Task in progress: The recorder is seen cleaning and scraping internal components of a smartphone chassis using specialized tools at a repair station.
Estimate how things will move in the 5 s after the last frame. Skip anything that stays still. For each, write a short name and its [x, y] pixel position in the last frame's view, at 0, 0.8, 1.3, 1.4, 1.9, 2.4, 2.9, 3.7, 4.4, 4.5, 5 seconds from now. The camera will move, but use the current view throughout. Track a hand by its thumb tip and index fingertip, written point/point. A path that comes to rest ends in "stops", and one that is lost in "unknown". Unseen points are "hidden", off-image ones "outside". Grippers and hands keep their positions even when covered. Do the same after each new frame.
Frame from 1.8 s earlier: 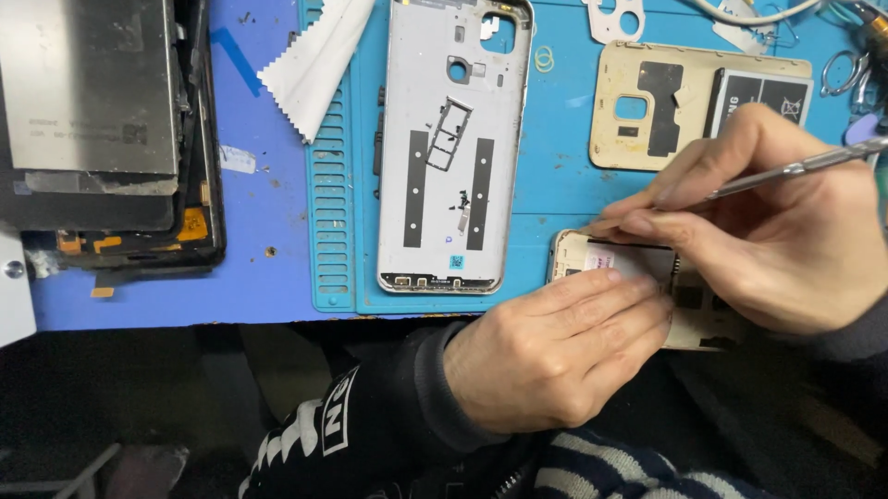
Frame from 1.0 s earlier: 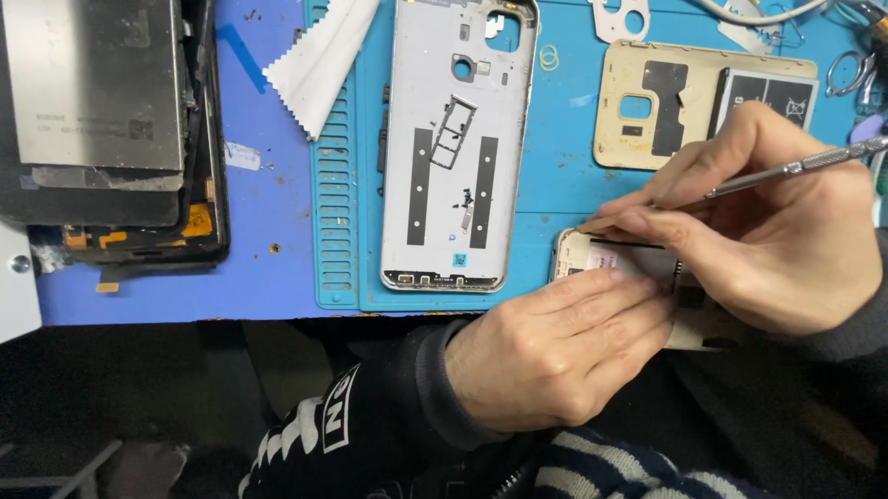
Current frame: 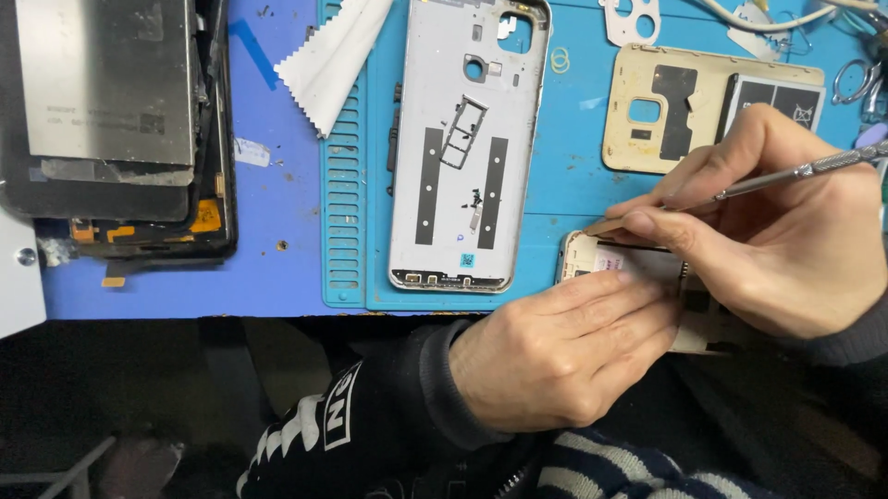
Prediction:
gold smartphone chassis: [676, 294] [674, 294] [674, 294] [677, 295] [677, 296] [675, 299] [672, 295] [670, 299] [719, 284] [743, 298] [691, 316]
metal scraping tool: [784, 176] [781, 178] [779, 180] [805, 181] [773, 184] [776, 180] [783, 187] [778, 201] outside outside outside
left hand: [632, 357]/[657, 313] [627, 358]/[665, 313] [629, 359]/[665, 315] [632, 360]/[657, 320] [632, 357]/[667, 318] [627, 361]/[665, 321] [625, 359]/[663, 318] [624, 361]/[662, 321] [700, 340]/[720, 313] [716, 361]/[746, 327] [668, 328]/[640, 327]
right hand: [663, 210]/[704, 202] [653, 207]/[695, 199] [658, 212]/[702, 201] [678, 211]/[719, 201] [645, 211]/[692, 199] [650, 212]/[694, 206] [659, 215]/[698, 206] [655, 221]/[685, 216] [799, 214]/[860, 175] [835, 226]/[887, 196] [823, 226]/[876, 215]

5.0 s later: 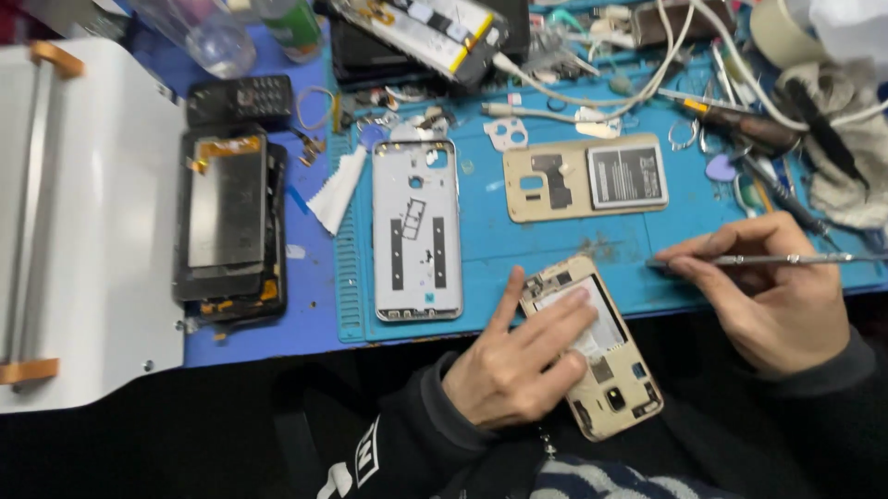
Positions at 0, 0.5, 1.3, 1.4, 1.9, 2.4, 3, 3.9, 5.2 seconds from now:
metal scraping tool: [777, 259] [730, 285] [707, 325] [688, 338] [722, 332] [706, 304] [702, 295] [708, 292] [712, 297]
left hand: [579, 359]/[558, 362] [574, 354]/[587, 336] [571, 354]/[588, 330] stops
right hand: [693, 266]/[720, 251] [636, 266]/[673, 272] [619, 282]/[649, 289] [615, 299]/[628, 293] [634, 310]/[648, 296] [618, 280]/[645, 284] stops

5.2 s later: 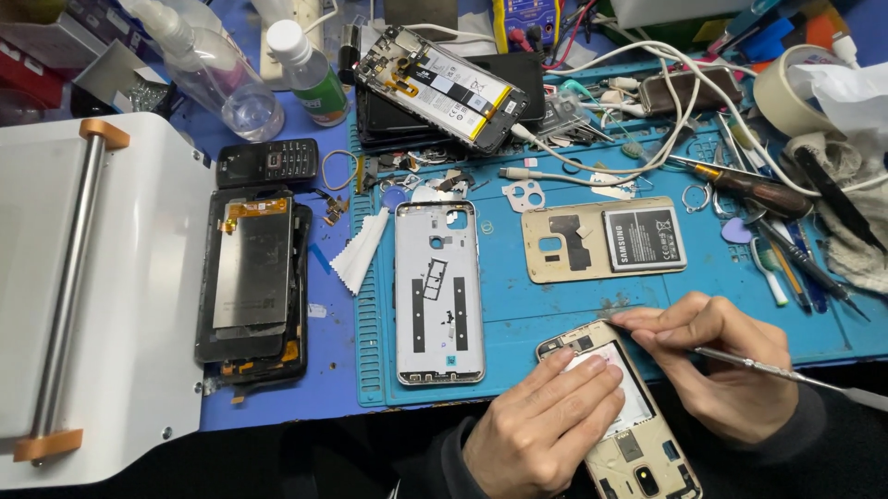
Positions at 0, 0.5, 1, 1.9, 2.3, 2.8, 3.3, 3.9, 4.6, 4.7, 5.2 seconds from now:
gold smartphone chassis: [616, 416] [609, 416] [609, 421] [597, 418] [599, 423] [601, 426] [584, 417] [563, 424] stops
metal scraping tool: [744, 362] [826, 356] [794, 344] [709, 377] [716, 364] [738, 353] [709, 358] [701, 365] [693, 376] [706, 371] [704, 360]
left hand: [594, 419]/[616, 391] [593, 412]/[609, 386] [595, 418]/[610, 395] [582, 416]/[599, 394] [587, 424]/[602, 401] [588, 429]/[604, 403] [579, 433]/[595, 391] [562, 438]/[578, 404] [560, 443]/[576, 409] stops
right hand: [643, 342]/[666, 342] [878, 378]/[876, 362] [737, 345]/[734, 352] [620, 356]/[642, 354] [626, 346]/[651, 347] [645, 332]/[676, 331] [617, 338]/[645, 339] [619, 356]/[638, 354] [613, 366]/[624, 358] [632, 363]/[642, 360] [634, 359]/[642, 350]

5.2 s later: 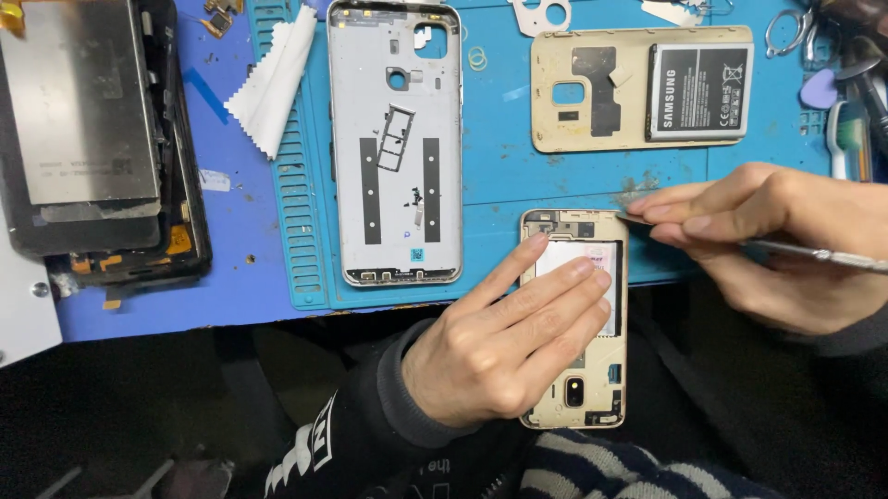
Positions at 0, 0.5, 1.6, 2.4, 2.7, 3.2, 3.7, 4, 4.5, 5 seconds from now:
metal scraping tool: [808, 251] [809, 269] [790, 252] [726, 249] [706, 262] [725, 270] [760, 261] [743, 287] [699, 309] [716, 311]
right hand: [686, 231]/[710, 224] [675, 235]/[711, 236] [659, 234]/[685, 228] [595, 227]/[628, 224] [579, 242]/[603, 235] [590, 233]/[630, 236] [610, 223]/[658, 223] [593, 228]/[643, 237] [571, 242]/[610, 251] [591, 237]/[626, 247]

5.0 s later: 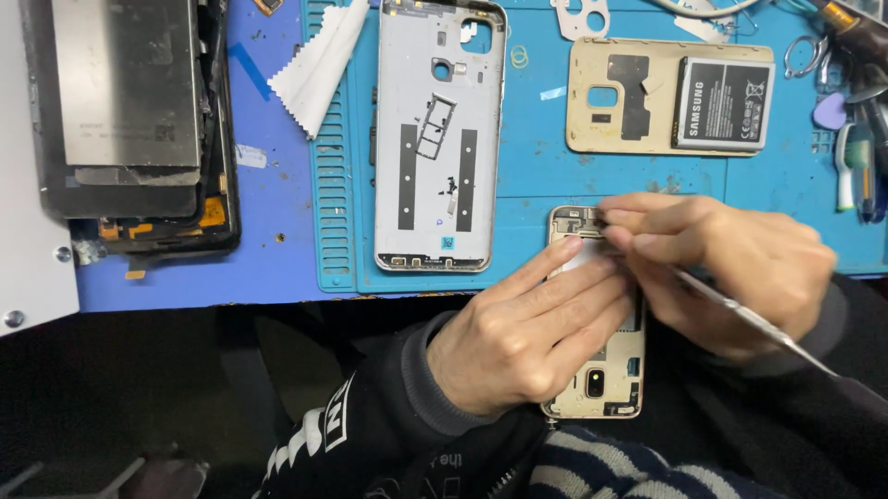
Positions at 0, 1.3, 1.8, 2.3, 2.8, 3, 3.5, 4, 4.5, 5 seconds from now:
metal scraping tool: [731, 304] [872, 228] [863, 271] [777, 311] [749, 309] [717, 315] [718, 274] [739, 273] [722, 240] [722, 275]
right hand: [615, 235]/[650, 245] [752, 208]/[801, 194] [733, 267]/[737, 252] [676, 252]/[690, 246] [652, 252]/[654, 251] [619, 249]/[624, 246] [621, 256]/[626, 250] [636, 247]/[655, 237] [622, 238]/[623, 220] [610, 246]/[633, 237]

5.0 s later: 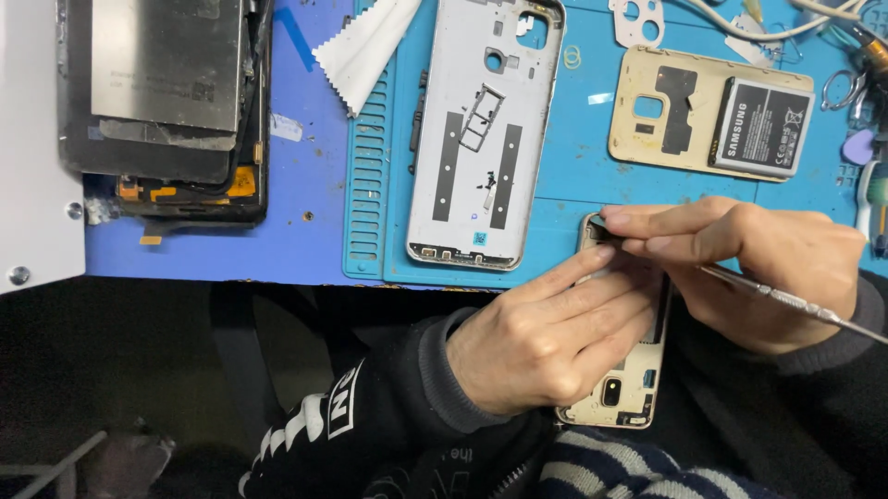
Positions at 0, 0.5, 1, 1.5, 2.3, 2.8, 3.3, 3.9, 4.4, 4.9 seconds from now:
metal scraping tool: [764, 290] [778, 262] [824, 259] [768, 283] [725, 295] [760, 289] [760, 309] [761, 295] [780, 287] [764, 264]
right hand: [645, 253]/[674, 245] [655, 244]/[680, 235] [678, 224]/[722, 219] [634, 243]/[674, 231] [612, 246]/[638, 241] [635, 227]/[676, 228] [643, 246]/[679, 242] [630, 233]/[672, 235] [633, 233]/[677, 236] [637, 231]/[659, 236]

